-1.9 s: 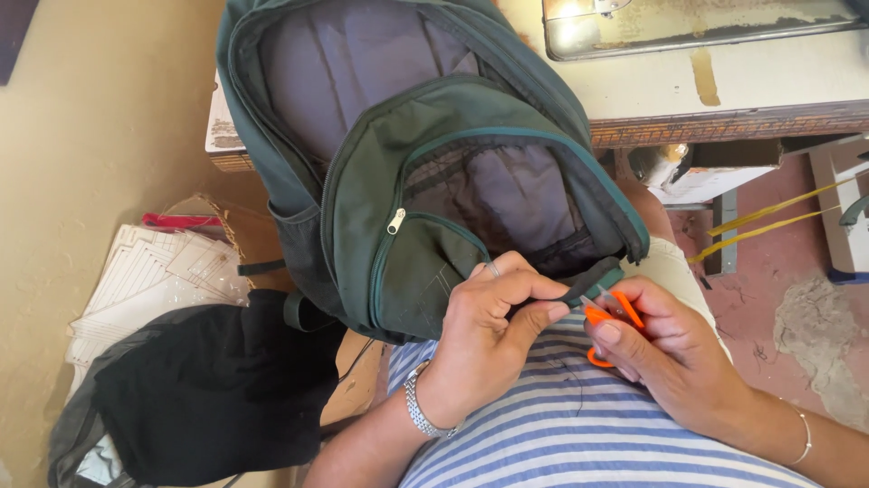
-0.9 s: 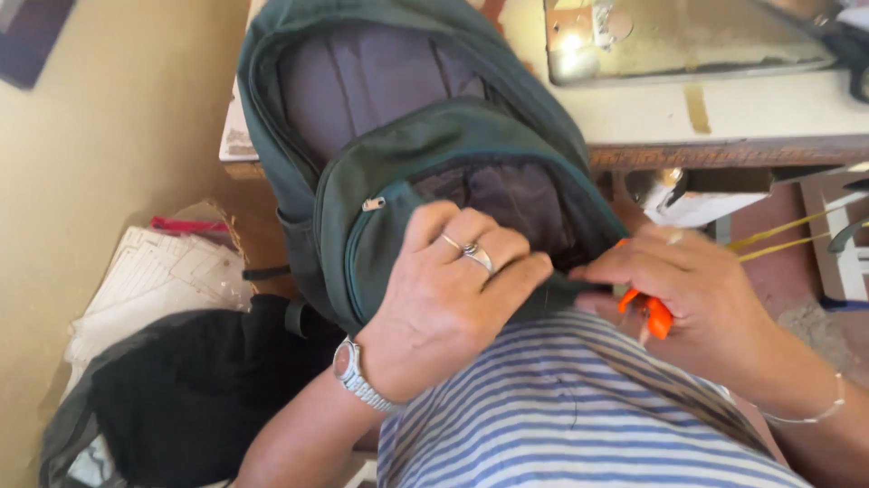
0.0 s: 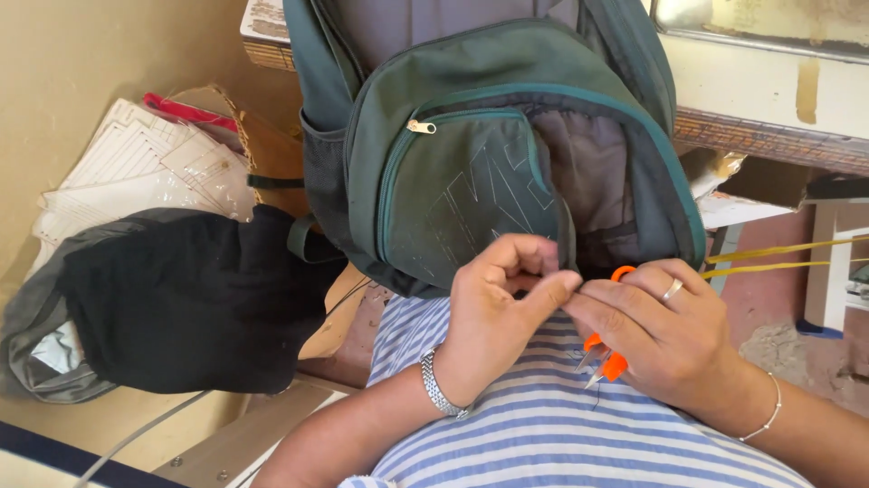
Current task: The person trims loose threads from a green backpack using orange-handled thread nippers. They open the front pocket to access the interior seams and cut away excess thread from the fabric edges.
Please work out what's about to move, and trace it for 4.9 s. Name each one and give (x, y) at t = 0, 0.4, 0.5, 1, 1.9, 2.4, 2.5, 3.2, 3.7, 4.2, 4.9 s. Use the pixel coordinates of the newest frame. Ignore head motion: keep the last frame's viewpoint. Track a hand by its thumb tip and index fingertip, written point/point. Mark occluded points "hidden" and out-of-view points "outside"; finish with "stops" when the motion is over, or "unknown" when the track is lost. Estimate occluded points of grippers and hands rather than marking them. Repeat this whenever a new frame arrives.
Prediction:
orange-handled thread nippers: (607, 347) (635, 246) (624, 247) (634, 256) (626, 269) (654, 270) (668, 281) (626, 268) (624, 268) (639, 257) (616, 256)
left hand: (572, 276)/(560, 256) (569, 283)/(559, 274) (569, 283)/(559, 270) (568, 286)/(560, 257) (564, 286)/(565, 261) (560, 282)/(562, 259) (563, 285)/(563, 260) (563, 286)/(563, 259) (558, 281)/(567, 267) (567, 281)/(559, 278) (576, 289)/(564, 290)
right hand: (578, 299)/(571, 296) (608, 261)/(620, 212) (593, 263)/(607, 219) (601, 267)/(613, 233) (589, 294)/(603, 238) (634, 311)/(637, 246) (648, 313)/(648, 258) (589, 301)/(609, 246) (585, 294)/(603, 248) (603, 273)/(624, 237) (581, 275)/(600, 236)

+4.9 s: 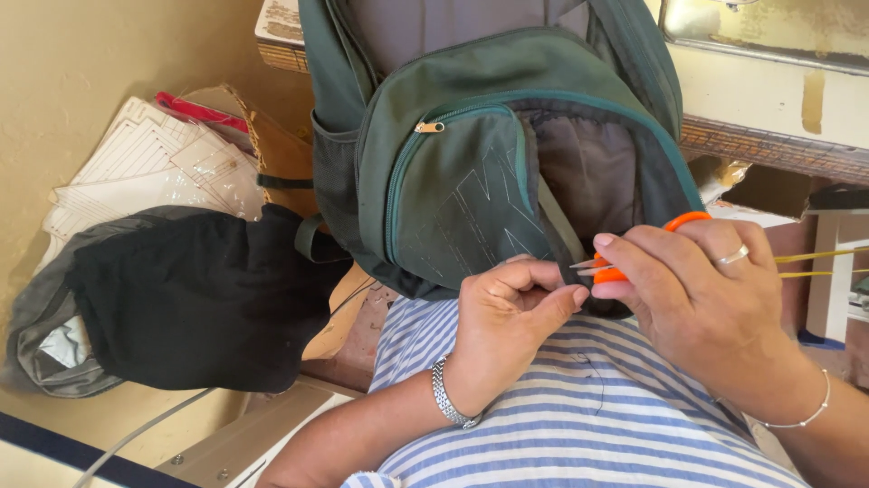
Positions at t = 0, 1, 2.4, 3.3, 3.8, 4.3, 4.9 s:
green backpack: (490, 130) (498, 129) (489, 110) (492, 116) (490, 104) (512, 91) (522, 91)
orange-handled thread nippers: (625, 259) (619, 249) (758, 204) (783, 184) (782, 181) (616, 311) (601, 329)
left hand: (584, 291)/(571, 292) (601, 319)/(577, 327) (569, 53)/(603, 74) (537, 61)/(577, 50) (538, 71)/(599, 28) (565, 82)/(577, 57) (548, 160)/(553, 176)
right hand: (589, 276)/(609, 238) (604, 284)/(600, 224) (709, 196)/(689, 196) (738, 181)/(717, 184) (743, 179)/(732, 166) (604, 256)/(602, 257) (579, 305)/(569, 270)

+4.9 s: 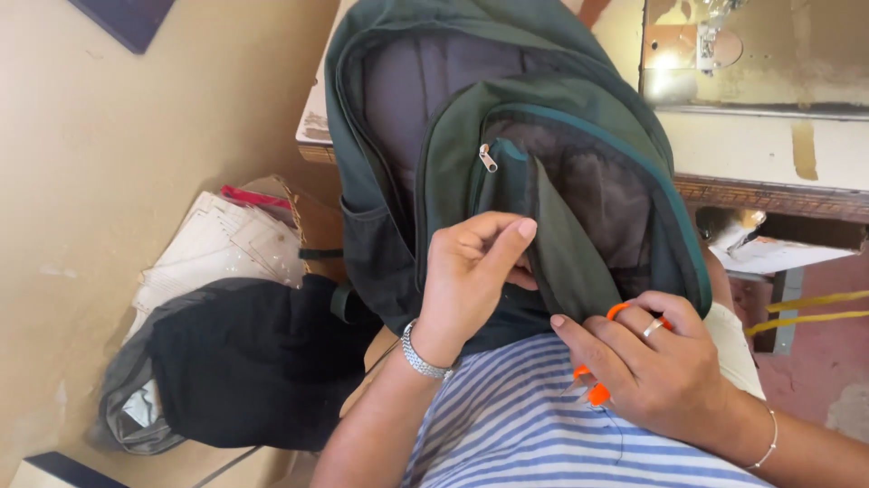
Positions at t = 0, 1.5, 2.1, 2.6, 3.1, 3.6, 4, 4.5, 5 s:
green backpack: (502, 169) (495, 195) stops
orange-handled thread nippers: (595, 375) (650, 320) (637, 304) (638, 313) (632, 320) (631, 320) (635, 321) (633, 326) (627, 327)
left hand: (531, 224)/(540, 236) (587, 333)/(567, 327) (590, 341)/(568, 336) (584, 337)/(564, 345) (588, 344)/(569, 346) stops
right hand: (572, 353)/(561, 320) (629, 355)/(644, 280) (607, 320)/(628, 279) (608, 331)/(629, 286) (603, 336)/(623, 292) (606, 334)/(624, 295) (614, 337)/(631, 297) (609, 344)/(623, 299) (604, 348)/(618, 305)

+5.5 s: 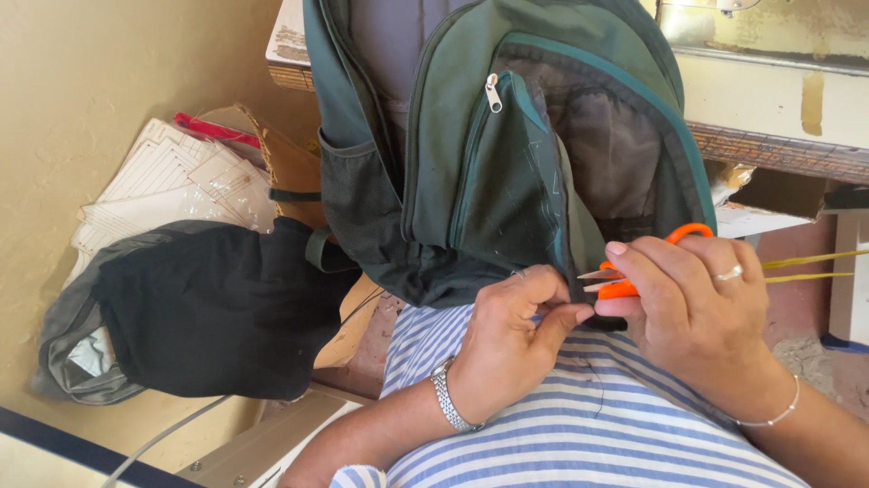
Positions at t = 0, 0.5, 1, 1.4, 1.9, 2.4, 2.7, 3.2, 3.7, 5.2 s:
orange-handled thread nippers: (630, 275) (615, 269) (607, 259) (625, 273) (633, 288) (667, 311) (683, 318) (669, 308) (653, 285) (653, 254)
left hand: (586, 308)/(566, 317) (588, 316)/(556, 327) (568, 303)/(550, 290) (558, 281)/(574, 301) (561, 277)/(570, 294) (577, 289)/(547, 309) (578, 299)/(567, 307) (576, 296)/(571, 299) (579, 296)/(556, 293) (575, 290)/(556, 258)
right hand: (597, 315)/(617, 248) (595, 301)/(603, 246) (571, 280)/(592, 237) (588, 294)/(618, 247) (593, 307)/(626, 264) (613, 312)/(605, 298) (620, 312)/(626, 308) (628, 327)/(665, 295) (605, 273)/(604, 282) (595, 300)/(621, 215)

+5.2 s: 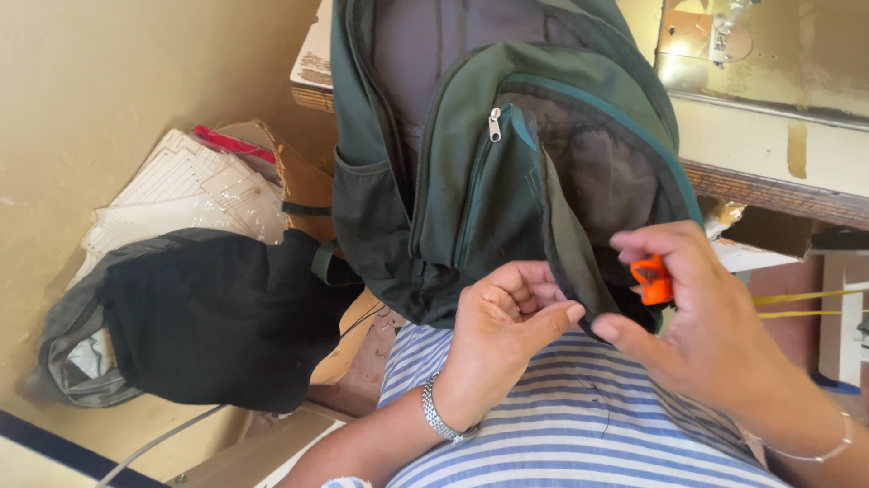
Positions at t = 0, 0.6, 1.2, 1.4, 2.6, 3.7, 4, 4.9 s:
orange-handled thread nippers: (653, 279) (618, 278) (602, 282) (590, 282) (613, 295) (612, 284) (645, 330) (650, 317)
left hand: (579, 310)/(561, 279) (580, 317)/(556, 307) (576, 316)/(559, 336) (576, 331)/(540, 344) (587, 335)/(549, 348) (588, 333)/(551, 346) (574, 311)/(553, 332) (558, 305)/(558, 307)
right hand: (598, 321)/(623, 242) (588, 292)/(599, 253) (585, 298)/(579, 256) (574, 302)/(570, 261) (603, 316)/(589, 274) (597, 306)/(589, 252) (587, 344)/(599, 300) (600, 298)/(599, 279)

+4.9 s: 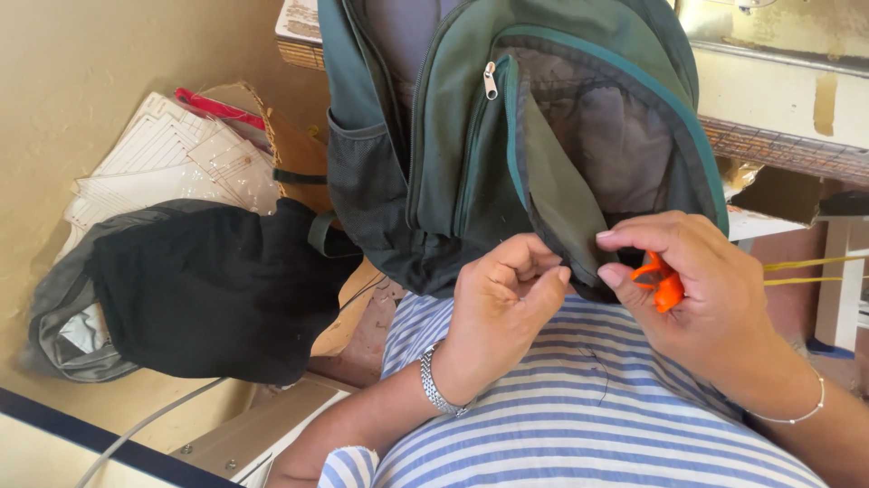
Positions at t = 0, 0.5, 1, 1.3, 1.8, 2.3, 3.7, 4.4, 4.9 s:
orange-handled thread nippers: (661, 282) (628, 253) (629, 255) (623, 251) (610, 251) (617, 255) (656, 238) (674, 259) (687, 266)
left hand: (564, 271)/(564, 273) (573, 272)/(559, 292) (590, 286)/(566, 297) (592, 289)/(571, 301) (590, 299)/(560, 307) (591, 296)/(558, 309) (587, 227)/(584, 184) (600, 256)/(578, 279) (596, 239)/(566, 233)
right hand: (608, 264)/(608, 243) (604, 266)/(603, 211) (604, 270)/(604, 223) (598, 269)/(605, 216) (594, 280)/(588, 221) (600, 269)/(591, 230) (604, 229)/(616, 234) (626, 223)/(635, 230) (631, 234)/(656, 210)

